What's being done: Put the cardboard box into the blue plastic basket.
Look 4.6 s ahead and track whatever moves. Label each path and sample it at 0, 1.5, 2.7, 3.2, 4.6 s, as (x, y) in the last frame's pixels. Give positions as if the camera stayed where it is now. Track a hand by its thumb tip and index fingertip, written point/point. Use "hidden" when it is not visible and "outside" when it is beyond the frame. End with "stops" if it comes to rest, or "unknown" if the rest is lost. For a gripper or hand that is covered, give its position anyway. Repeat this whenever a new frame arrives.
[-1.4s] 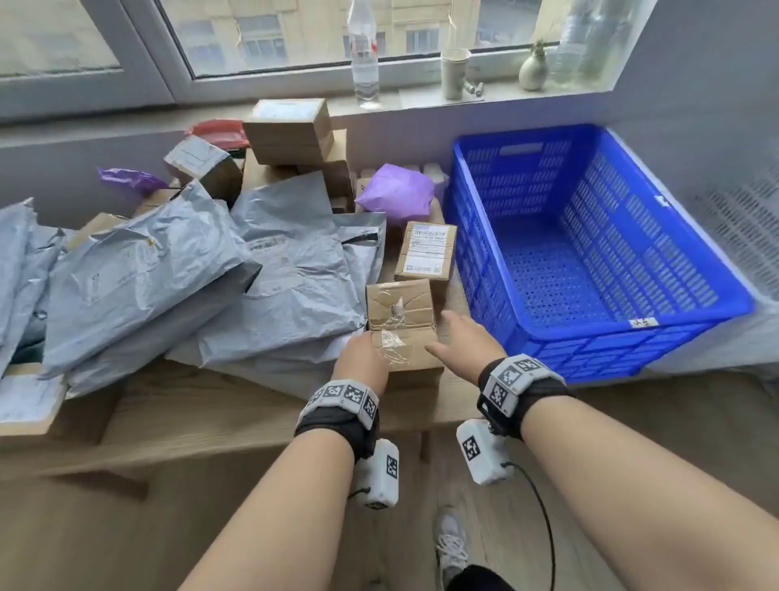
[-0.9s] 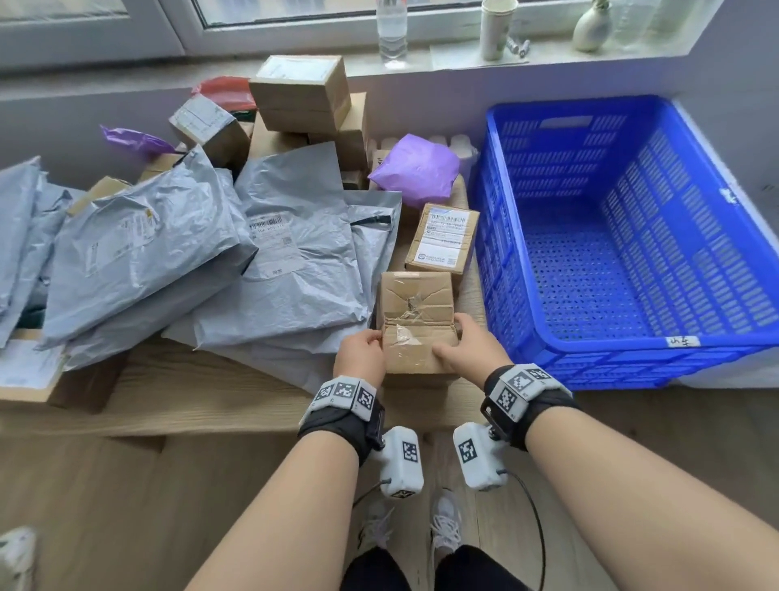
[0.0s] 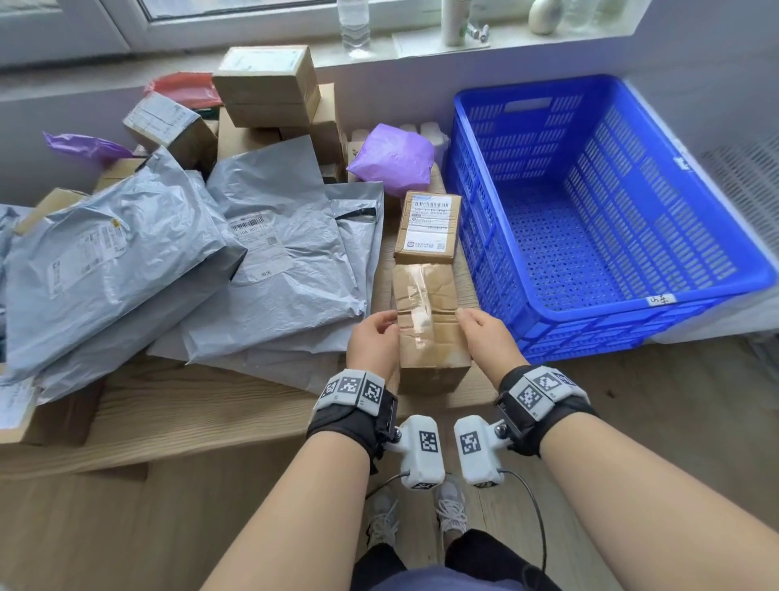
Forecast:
taped cardboard box with yellow-logo label: (430, 322) (455, 205) outside outside (737, 104)
left hand: (394, 327)/(401, 314) (424, 209)/(407, 190) outside outside (726, 116)/(698, 114)
right hand: (459, 313)/(449, 320) (500, 213)/(498, 203) outside outside outside

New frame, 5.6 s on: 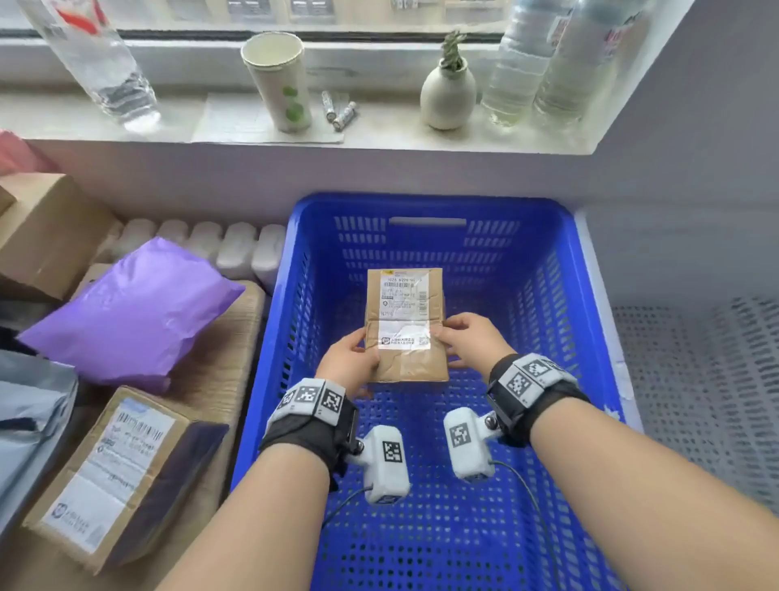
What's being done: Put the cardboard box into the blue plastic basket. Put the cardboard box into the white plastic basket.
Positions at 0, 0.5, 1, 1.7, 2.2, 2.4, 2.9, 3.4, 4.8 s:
taped cardboard box with yellow-logo label: (405, 325) (388, 335) (366, 322) (360, 327) stops
cardboard box with blue-logo label: (122, 478) (122, 478) (122, 478) (122, 478) (122, 478) (122, 478) (122, 478) (145, 472) outside
left hand: (378, 357)/(381, 327) (361, 372)/(364, 349) (349, 372)/(352, 377) (345, 354)/(342, 343) (318, 366)/(329, 360) (224, 399)/(236, 389) (31, 500)/(50, 460) (64, 520)/(74, 481) unknown
right hand: (431, 330)/(439, 328) (409, 347)/(418, 329) (390, 336)/(398, 315) (403, 325)/(411, 303) (388, 335)/(385, 326) (341, 365)/(339, 354) (144, 491)/(156, 464) (137, 523)/(162, 485) unknown

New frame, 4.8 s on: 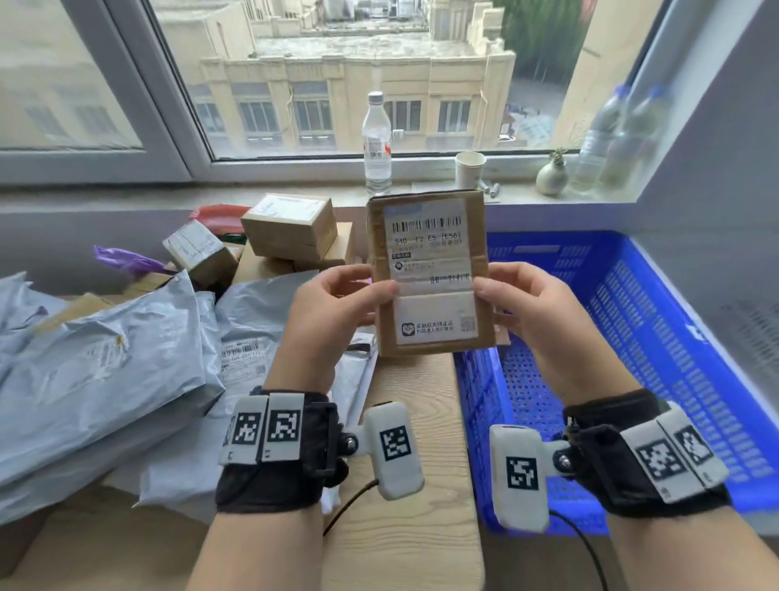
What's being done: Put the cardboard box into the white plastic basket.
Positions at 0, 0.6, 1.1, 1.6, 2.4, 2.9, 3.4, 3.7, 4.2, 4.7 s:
cardboard box with blue-logo label: (430, 273) (450, 245) (490, 213) (507, 204) (642, 292) outside outside outside outside (706, 318)
left hand: (393, 285)/(377, 270) (408, 286)/(383, 246) (429, 214)/(406, 201) (437, 207)/(411, 195) (587, 280)/(560, 271) outside outside outside outside (707, 333)/(692, 330)
right hand: (475, 285)/(473, 275) (491, 273)/(504, 240) (587, 199)/(555, 199) (615, 195)/(584, 192) (749, 313)/(719, 289) outside outside outside outside (731, 319)/(720, 318)

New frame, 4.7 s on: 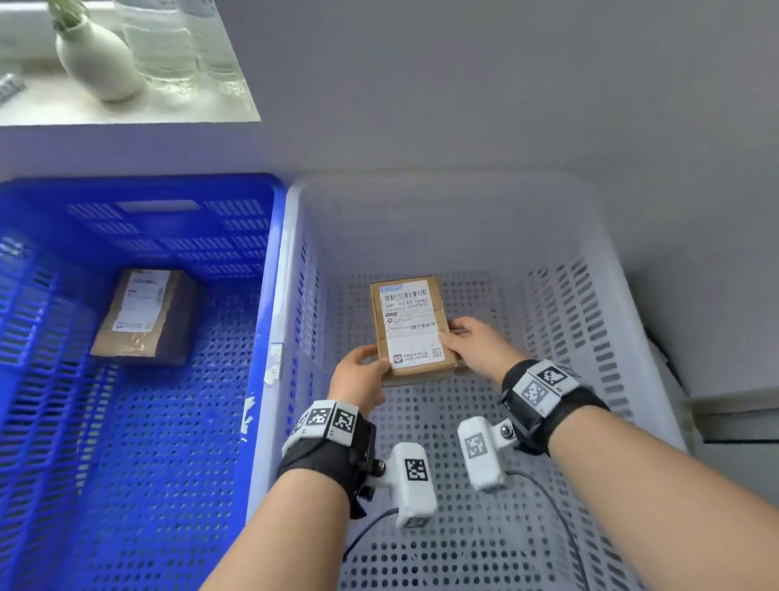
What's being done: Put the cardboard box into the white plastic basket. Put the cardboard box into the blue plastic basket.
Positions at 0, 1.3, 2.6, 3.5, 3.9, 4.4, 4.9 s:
cardboard box with blue-logo label: (413, 328) (362, 303) (281, 410) hidden hidden hidden hidden
left hand: (384, 361)/(381, 348) (354, 338)/(353, 304) (199, 425)/(214, 339) outside outside outside outside
right hand: (438, 334)/(442, 324) (376, 315)/(387, 301) (324, 395)/(355, 323) outside outside outside outside

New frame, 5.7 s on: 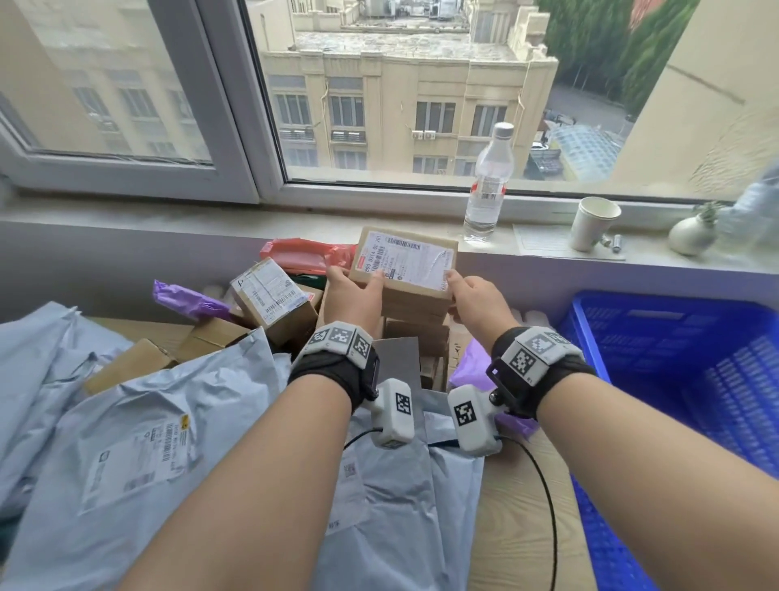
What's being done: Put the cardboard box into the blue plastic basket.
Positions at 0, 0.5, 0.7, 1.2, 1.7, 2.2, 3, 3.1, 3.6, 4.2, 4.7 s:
cardboard box with red-logo label: (404, 273) (536, 356) (604, 413) (672, 461) (718, 519) outside outside outside outside outside outside
left hand: (377, 269)/(353, 272) (530, 379)/(520, 361) (626, 454)/(620, 416) outside/(665, 418) outside/(691, 518) outside/(747, 517) unknown
right hand: (448, 270)/(447, 302) (621, 388)/(619, 370) (726, 478)/(708, 449) outside outside unknown

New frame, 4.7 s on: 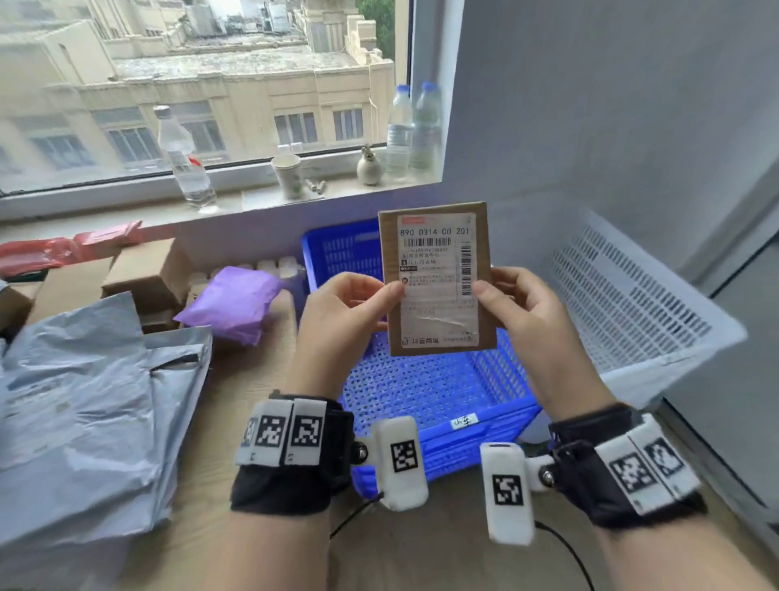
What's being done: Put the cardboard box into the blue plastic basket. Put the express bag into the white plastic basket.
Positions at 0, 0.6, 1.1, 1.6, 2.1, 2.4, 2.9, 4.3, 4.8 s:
cardboard box with red-logo label: (437, 279) (426, 266) (399, 282) (386, 299) (382, 298) (383, 295) (383, 295) hidden hidden
left hand: (399, 285)/(389, 295) (405, 282)/(405, 265) (388, 297)/(386, 294) (377, 312)/(377, 307) (366, 321)/(360, 308) (369, 305)/(363, 297) (370, 267)/(362, 255) outside outside
right hand: (476, 283)/(477, 275) (446, 269)/(444, 263) (411, 288)/(407, 282) (395, 312)/(394, 302) (395, 310)/(396, 303) (397, 301)/(404, 292) (403, 265)/(404, 258) outside outside

